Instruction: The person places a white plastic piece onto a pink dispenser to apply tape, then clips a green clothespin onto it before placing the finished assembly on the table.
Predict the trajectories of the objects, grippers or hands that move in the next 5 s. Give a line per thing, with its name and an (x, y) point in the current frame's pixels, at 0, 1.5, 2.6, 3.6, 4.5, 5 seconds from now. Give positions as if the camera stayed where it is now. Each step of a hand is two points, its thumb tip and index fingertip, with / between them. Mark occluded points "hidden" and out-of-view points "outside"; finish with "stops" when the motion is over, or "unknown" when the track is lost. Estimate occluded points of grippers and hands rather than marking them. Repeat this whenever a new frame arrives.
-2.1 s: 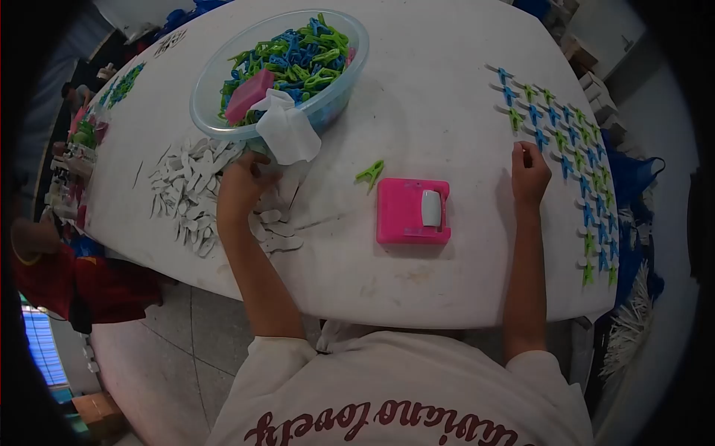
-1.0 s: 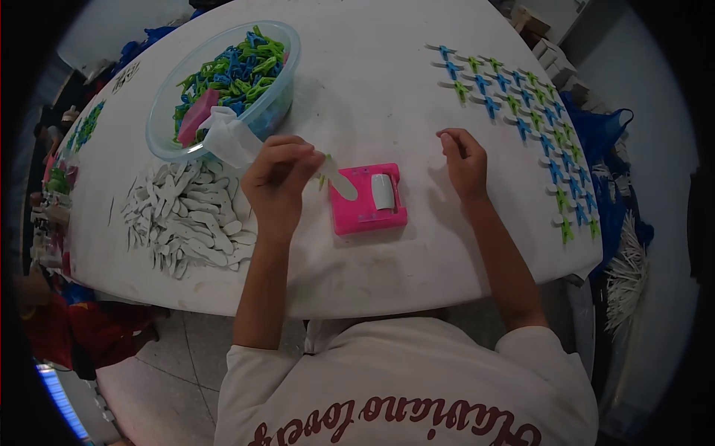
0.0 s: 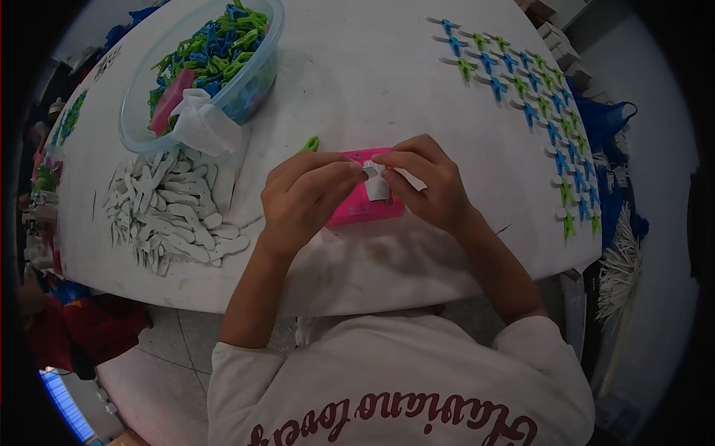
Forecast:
flat white plastic piece: (385, 167) (373, 166) (371, 169) (374, 168) (380, 171) (382, 172)
left hand: (355, 176)/(348, 164) (352, 171)/(343, 158) (349, 174)/(342, 164) (354, 177)/(352, 162) (351, 182)/(362, 169) (350, 185)/(364, 172)
right hand: (389, 174)/(380, 160) (393, 179)/(378, 166) (396, 180)/(384, 169) (396, 178)/(385, 170) (400, 177)/(395, 172) (403, 176)/(398, 170)

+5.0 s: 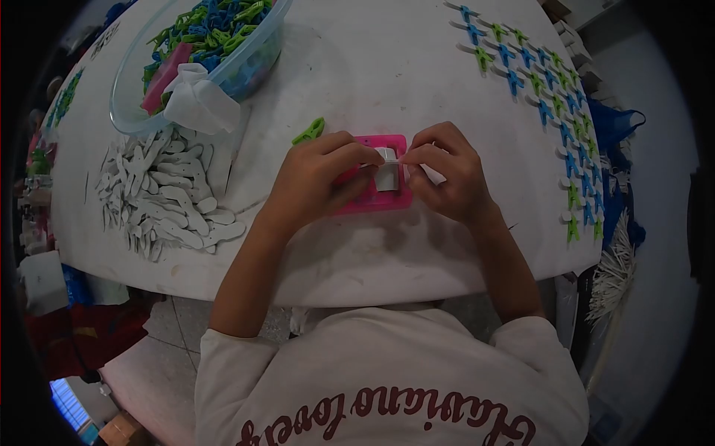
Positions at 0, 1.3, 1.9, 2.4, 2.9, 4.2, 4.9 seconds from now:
flat white plastic piece: (393, 162) (388, 155) (386, 155) (388, 155) (393, 153) (257, 127) (191, 115)
left hand: (358, 174)/(374, 161) (361, 161)/(370, 149) (354, 166)/(371, 150) (358, 167)/(374, 153) (367, 161)/(374, 149) (270, 130)/(256, 126) (195, 122)/(181, 123)
right hand: (416, 167)/(411, 161) (414, 162)/(402, 152) (412, 162)/(398, 154) (418, 164)/(404, 154) (423, 162)/(407, 149) (280, 108)/(244, 14) (222, 25)/(223, 6)

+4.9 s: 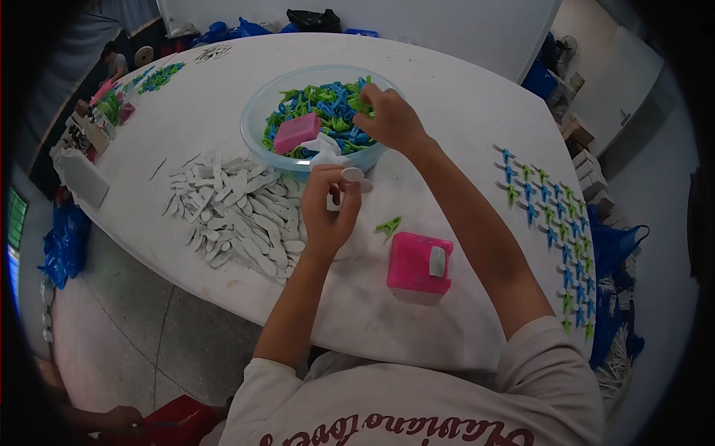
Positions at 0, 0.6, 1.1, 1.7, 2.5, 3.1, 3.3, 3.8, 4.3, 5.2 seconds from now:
flat white plastic piece: (353, 177) (384, 185) (396, 196) (402, 202) (402, 203) (403, 199) (405, 201) (405, 201) (406, 200) (458, 231)
green clothespin: (361, 105) (434, 202) (420, 206) (416, 208) (415, 206) (412, 202) (414, 204) (413, 202) (414, 202) (470, 239)
left hand: (351, 182)/(346, 178) (378, 193)/(376, 179) (386, 204)/(385, 186) (391, 208)/(391, 192) (391, 208)/(391, 193) (397, 207)/(398, 193) (399, 211)/(403, 197) (398, 209)/(404, 195) (400, 208)/(404, 194) (409, 233)/(415, 226)
right hand: (363, 122)/(366, 108) (441, 212)/(437, 196) (429, 216)/(425, 201) (423, 219)/(417, 204) (424, 217)/(418, 203) (424, 204)/(418, 202) (424, 205)/(419, 204) (423, 202)/(418, 203) (424, 204)/(419, 204) (460, 240)/(462, 226)

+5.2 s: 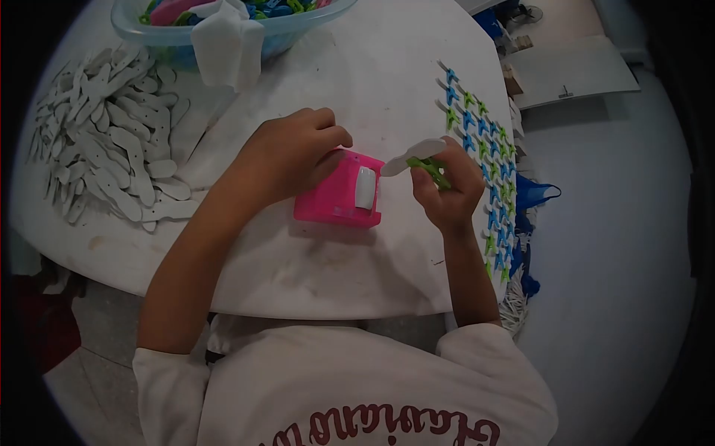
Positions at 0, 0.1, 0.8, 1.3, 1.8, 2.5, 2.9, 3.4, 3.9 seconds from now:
flat white plastic piece: (412, 156) (404, 163) (378, 180) (371, 183) (370, 186) (378, 188) (386, 191) stops
green clothespin: (428, 171) (421, 178) (399, 187) (395, 190) (393, 192) (402, 194) (409, 198) stops
left hand: (336, 147)/(345, 138) (333, 155)/(338, 146) (330, 153)/(331, 145) (328, 151)/(329, 145) (328, 152)/(326, 147) (330, 150)/(324, 150) (326, 151)/(326, 145) (324, 152)/(325, 147) (323, 155)/(323, 150)
right hand: (412, 169)/(420, 152) (403, 172)/(410, 157) (386, 187)/(382, 171) (386, 192)/(380, 177) (387, 196)/(382, 183) (395, 198)/(390, 186) (405, 201)/(399, 189) (408, 203)/(411, 196) (409, 203)/(413, 195)

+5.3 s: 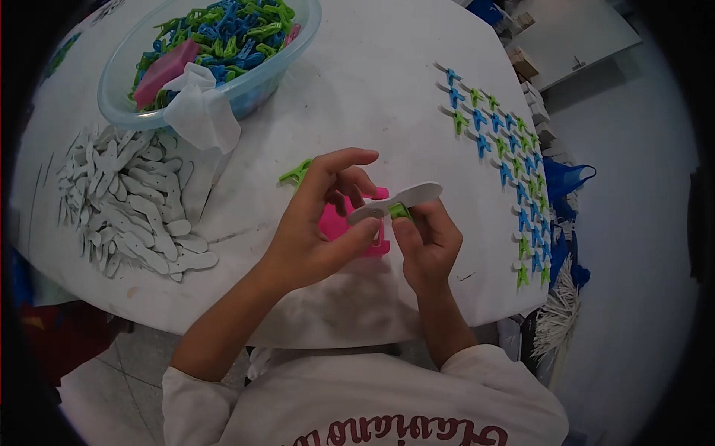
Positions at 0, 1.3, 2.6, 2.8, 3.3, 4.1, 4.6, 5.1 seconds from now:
flat white plastic piece: (394, 203) (371, 190) (371, 189) (370, 189) (367, 180) (434, 155) (439, 165) (439, 166)
green clothespin: (400, 213) (377, 209) (380, 207) (379, 206) (379, 203) (442, 174) (443, 176) (443, 180)
left hand: (371, 227)/(371, 156) (357, 201)/(357, 165) unknown
right hand: (393, 220)/(398, 205) (382, 221)/(377, 206) (379, 217)/(378, 207) (382, 216)/(379, 206) (383, 217)/(400, 196) (435, 185)/(450, 187) stops

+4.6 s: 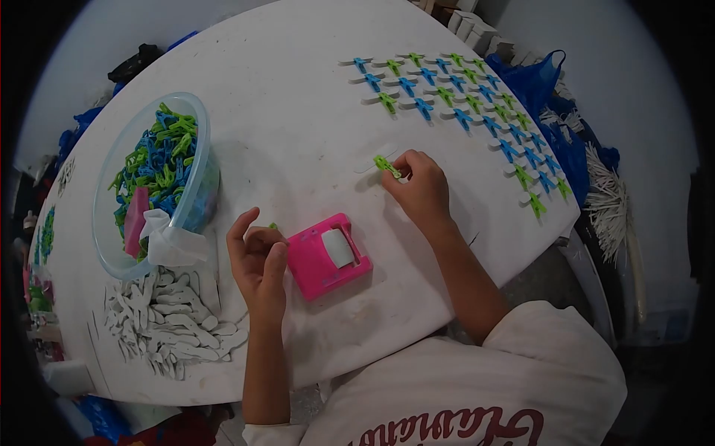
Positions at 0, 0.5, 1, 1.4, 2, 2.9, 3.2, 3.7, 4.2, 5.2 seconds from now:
flat white plastic piece: (379, 161) (381, 160) (382, 162) (382, 161) (398, 133) (396, 121) stops
green clothespin: (388, 167) (392, 169) (393, 170) (393, 173) (405, 144) (403, 128) stops
left hand: (282, 245)/(253, 209) (290, 245)/(258, 208) (295, 247)/(264, 208) (298, 247)/(269, 207) (286, 247)/(255, 213) (289, 246)/(264, 217) (283, 246)/(258, 218) unknown
right hand: (386, 175)/(398, 172) (391, 175)/(401, 172) (392, 176)/(403, 172) (391, 186)/(406, 176) (405, 157)/(418, 157) (403, 139)/(415, 141) (403, 138)/(415, 140) unknown

